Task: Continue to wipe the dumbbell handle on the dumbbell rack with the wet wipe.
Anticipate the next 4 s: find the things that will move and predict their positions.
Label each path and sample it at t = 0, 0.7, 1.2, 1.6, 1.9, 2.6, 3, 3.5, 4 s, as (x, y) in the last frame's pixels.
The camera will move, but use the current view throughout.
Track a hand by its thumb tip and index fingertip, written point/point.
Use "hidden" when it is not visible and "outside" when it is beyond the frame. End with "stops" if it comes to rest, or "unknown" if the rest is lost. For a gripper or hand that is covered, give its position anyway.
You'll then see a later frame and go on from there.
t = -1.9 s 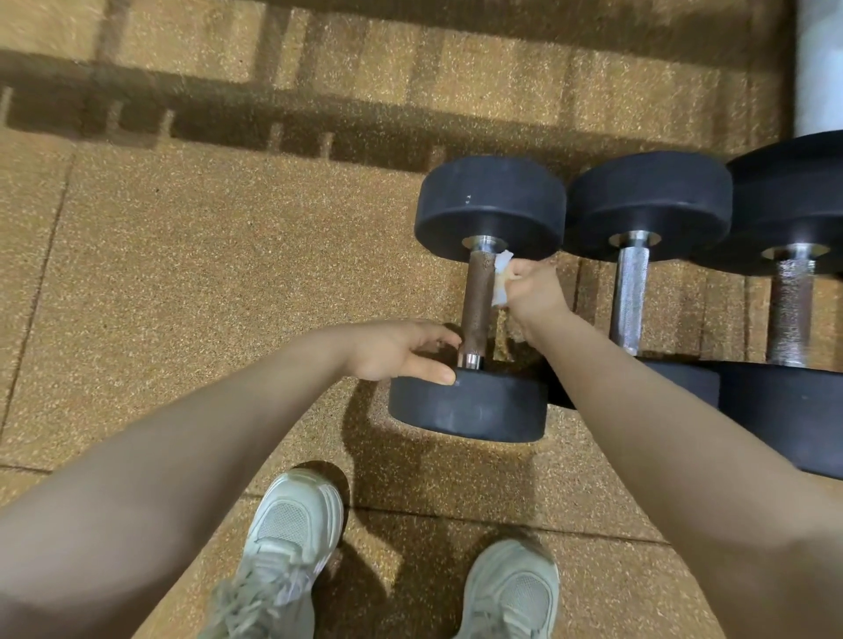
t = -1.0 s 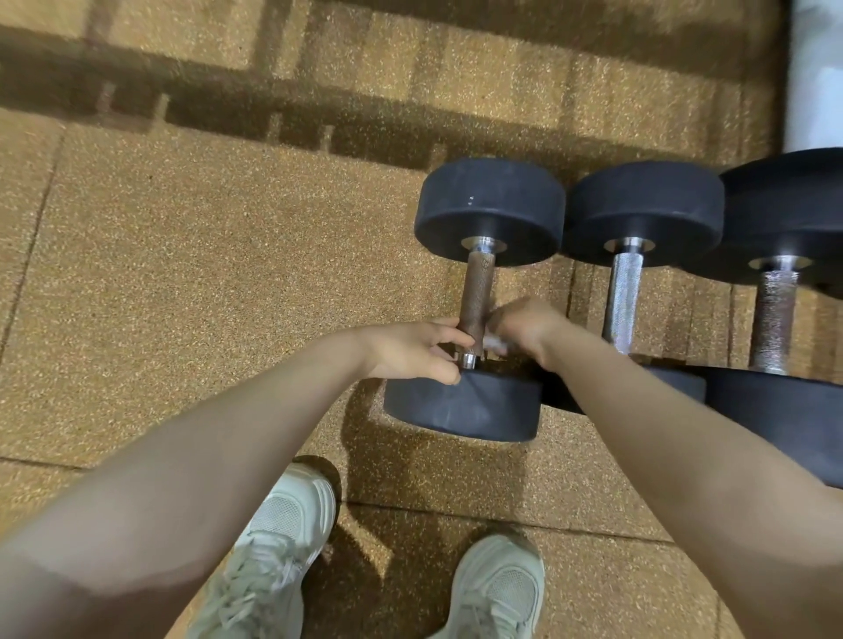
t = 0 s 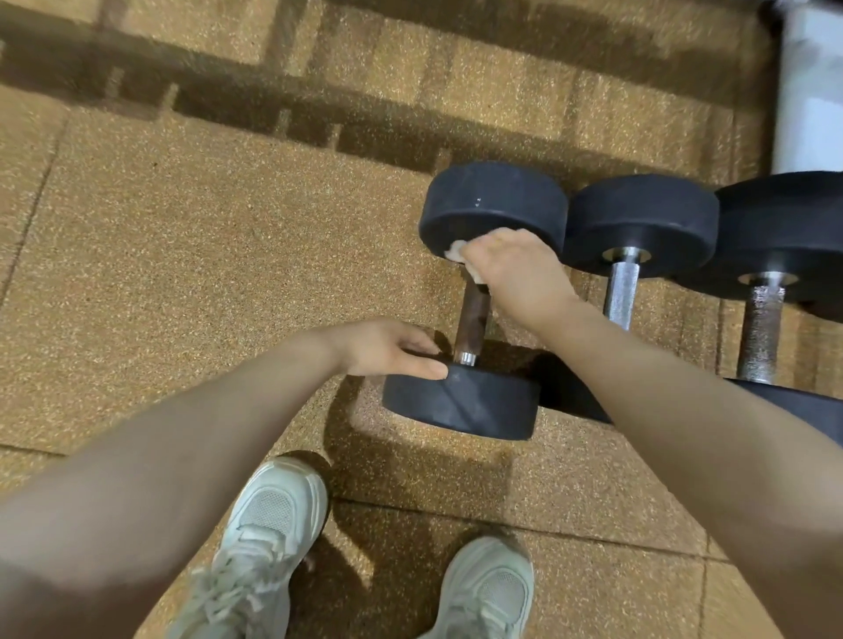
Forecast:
white wet wipe: (462, 258) (449, 294) (447, 302) (451, 345) (513, 287) (505, 278) (485, 350) (472, 302) (480, 265)
left hand: (449, 370)/(443, 355) (443, 372)/(440, 362) (439, 374)/(436, 365) (440, 374)/(438, 367) (462, 383)/(469, 329) (461, 383)/(467, 349) (466, 386)/(468, 354) (475, 391)/(445, 351) (472, 387)/(440, 364)
right hand: (490, 266)/(468, 249) (460, 276)/(451, 276) (456, 289)/(436, 294) (468, 349)/(445, 364) (541, 283)/(525, 268) (507, 269)/(499, 262) (499, 355)/(481, 355) (484, 313)/(465, 303) (495, 256)/(482, 242)

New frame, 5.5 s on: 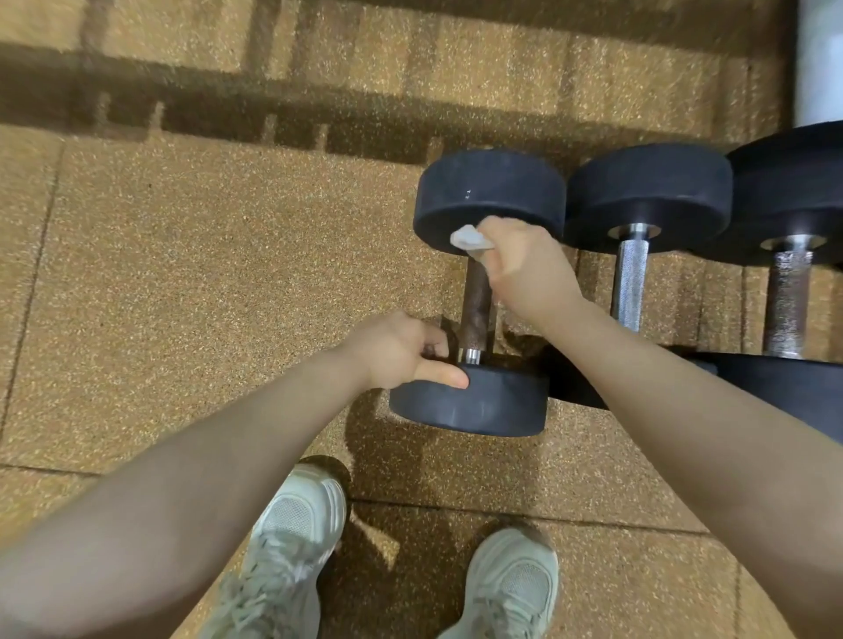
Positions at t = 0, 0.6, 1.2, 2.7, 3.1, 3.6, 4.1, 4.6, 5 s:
white wet wipe: (470, 238) (459, 334) (503, 274) (449, 325) (511, 272) (532, 303) (635, 280) (722, 248) (717, 284)
left hand: (476, 387)/(443, 369) (470, 381)/(447, 364) (483, 390)/(447, 364) (471, 381)/(442, 370) (484, 241)/(476, 269) (509, 244)/(513, 255) (615, 248)/(625, 248) (724, 259)/(721, 256) (636, 298)/(665, 292)
right hand: (492, 240)/(486, 234) (460, 339)/(457, 353) (491, 258)/(490, 262) (478, 329)/(463, 327) (501, 281)/(483, 260) (548, 307)/(545, 251) (646, 273)/(633, 262) (746, 245)/(728, 257) (722, 241)/(758, 265)

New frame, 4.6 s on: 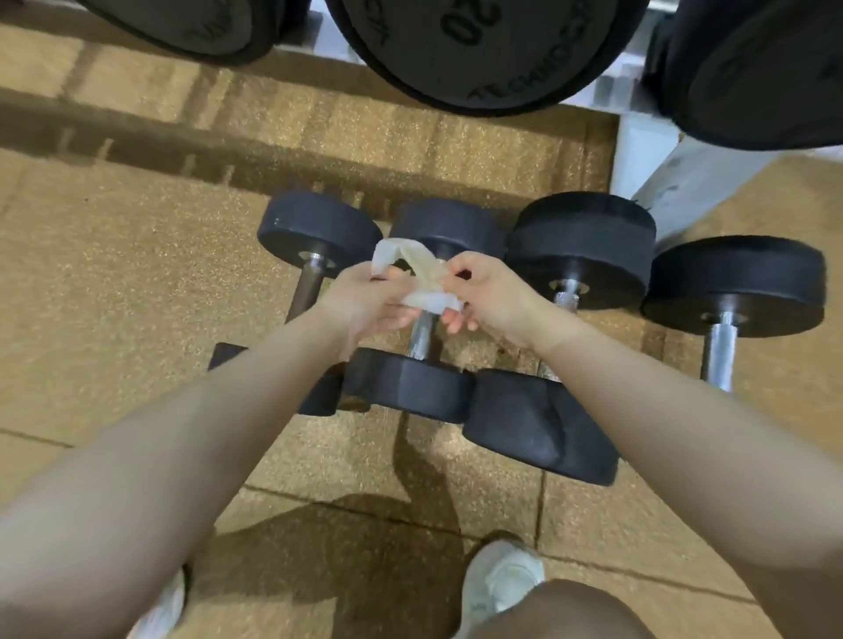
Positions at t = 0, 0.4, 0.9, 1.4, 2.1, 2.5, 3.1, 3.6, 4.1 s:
white wet wipe: (418, 273) (448, 305) (430, 279) (411, 292) (417, 301) (422, 320) (430, 297) (458, 302) (441, 328)
left hand: (417, 280)/(415, 278) (389, 312)/(410, 308) (398, 369)/(400, 359) stops
right hand: (435, 272)/(432, 281) (452, 272)/(469, 291) (424, 306)/(415, 304) (410, 275)/(405, 274) (433, 272)/(421, 277) (423, 347)/(410, 344) (451, 296)/(449, 299) (460, 298)/(455, 292) (452, 313)/(446, 323)

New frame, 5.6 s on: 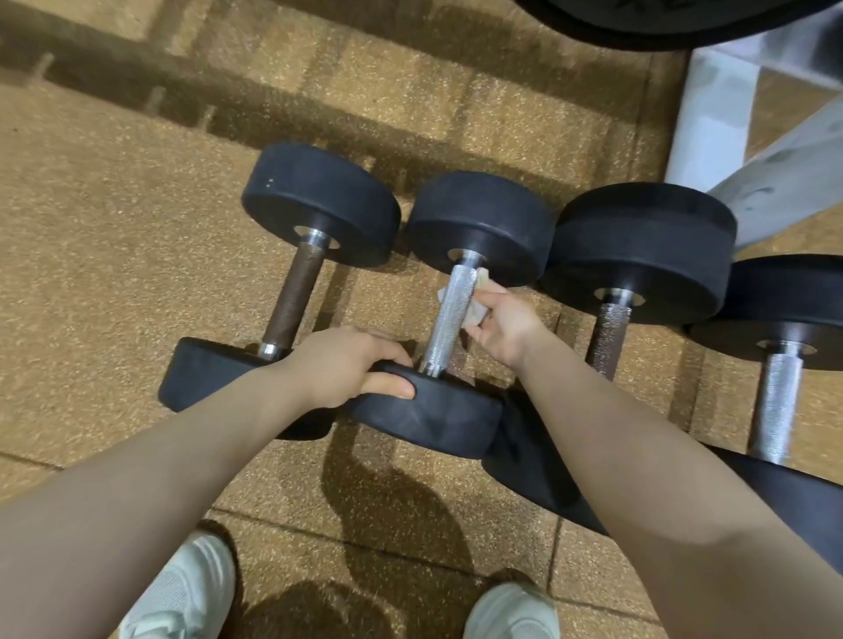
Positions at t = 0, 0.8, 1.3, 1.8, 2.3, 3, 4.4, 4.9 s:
white wet wipe: (470, 302) (445, 317) (441, 307) (437, 295) (454, 298) (476, 301) (654, 325) (621, 318)
left hand: (428, 388)/(414, 370) (423, 390)/(415, 373) (422, 388)/(418, 372) (426, 385)/(420, 369) (419, 388)/(423, 367) (421, 386)/(421, 371) (538, 407)/(550, 365) (611, 439)/(595, 417)
right hand: (469, 292)/(457, 274) (467, 337)/(447, 326) (480, 309)/(469, 300) (452, 288)/(434, 284) (414, 354)/(418, 358) (476, 302)/(463, 287) (668, 323)/(654, 311) (642, 329)/(625, 315)

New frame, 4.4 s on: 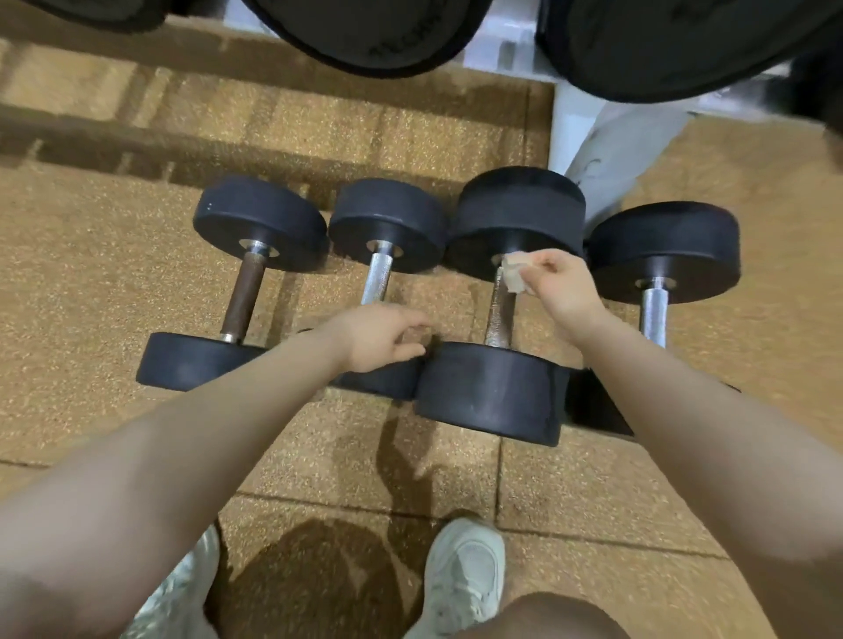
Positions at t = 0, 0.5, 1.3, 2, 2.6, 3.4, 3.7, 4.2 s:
white wet wipe: (515, 271) (507, 277) (509, 281) (525, 292) (527, 288) (495, 339) (486, 288) hidden
left hand: (425, 341)/(438, 312) (494, 363)/(491, 354) (500, 363)/(496, 355) (493, 365)/(498, 352) (494, 364)/(498, 351) (494, 366)/(498, 352) (495, 365)/(496, 352) (505, 369)/(497, 354)
right hand: (522, 267)/(515, 262) (523, 282)/(512, 274) (522, 287)/(517, 288) (522, 297)/(517, 293) (529, 295)/(523, 292) (512, 350)/(513, 351) (505, 276)/(491, 277) (486, 334)/(489, 341)

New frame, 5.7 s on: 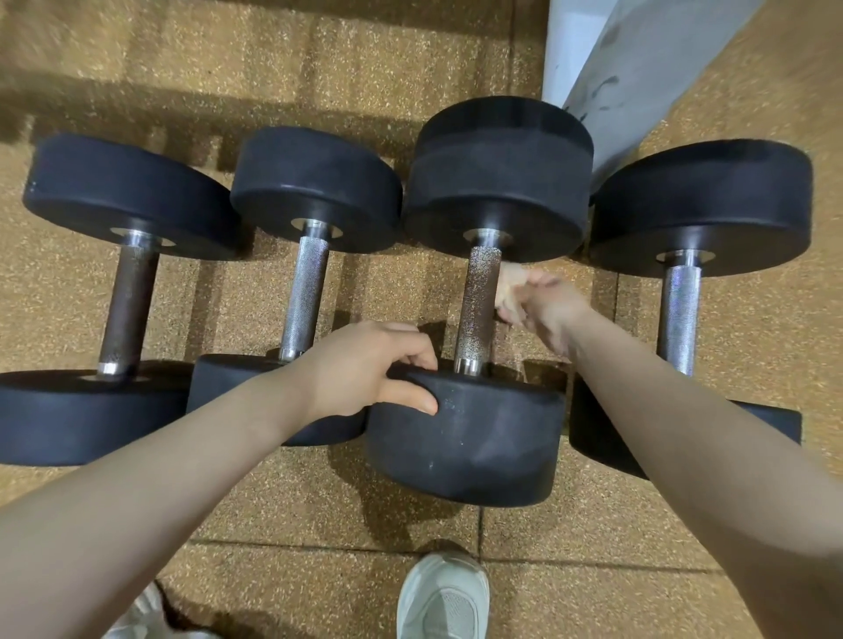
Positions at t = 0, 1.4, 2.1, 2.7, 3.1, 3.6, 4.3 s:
white wet wipe: (510, 290) (517, 257) (493, 253) (446, 275) (448, 327) (520, 286) (545, 323)
left hand: (443, 405)/(435, 369) (439, 402)/(432, 370) (438, 404)/(431, 371) (441, 407)/(428, 373) (439, 401)/(430, 369) (439, 403)/(430, 372) (442, 396)/(456, 356)
right hand: (511, 305)/(496, 301) (519, 249)/(515, 255) (500, 244)/(499, 249) (471, 285)/(454, 284) (459, 318)/(450, 340) (525, 284)/(516, 270) (553, 314)/(556, 298)

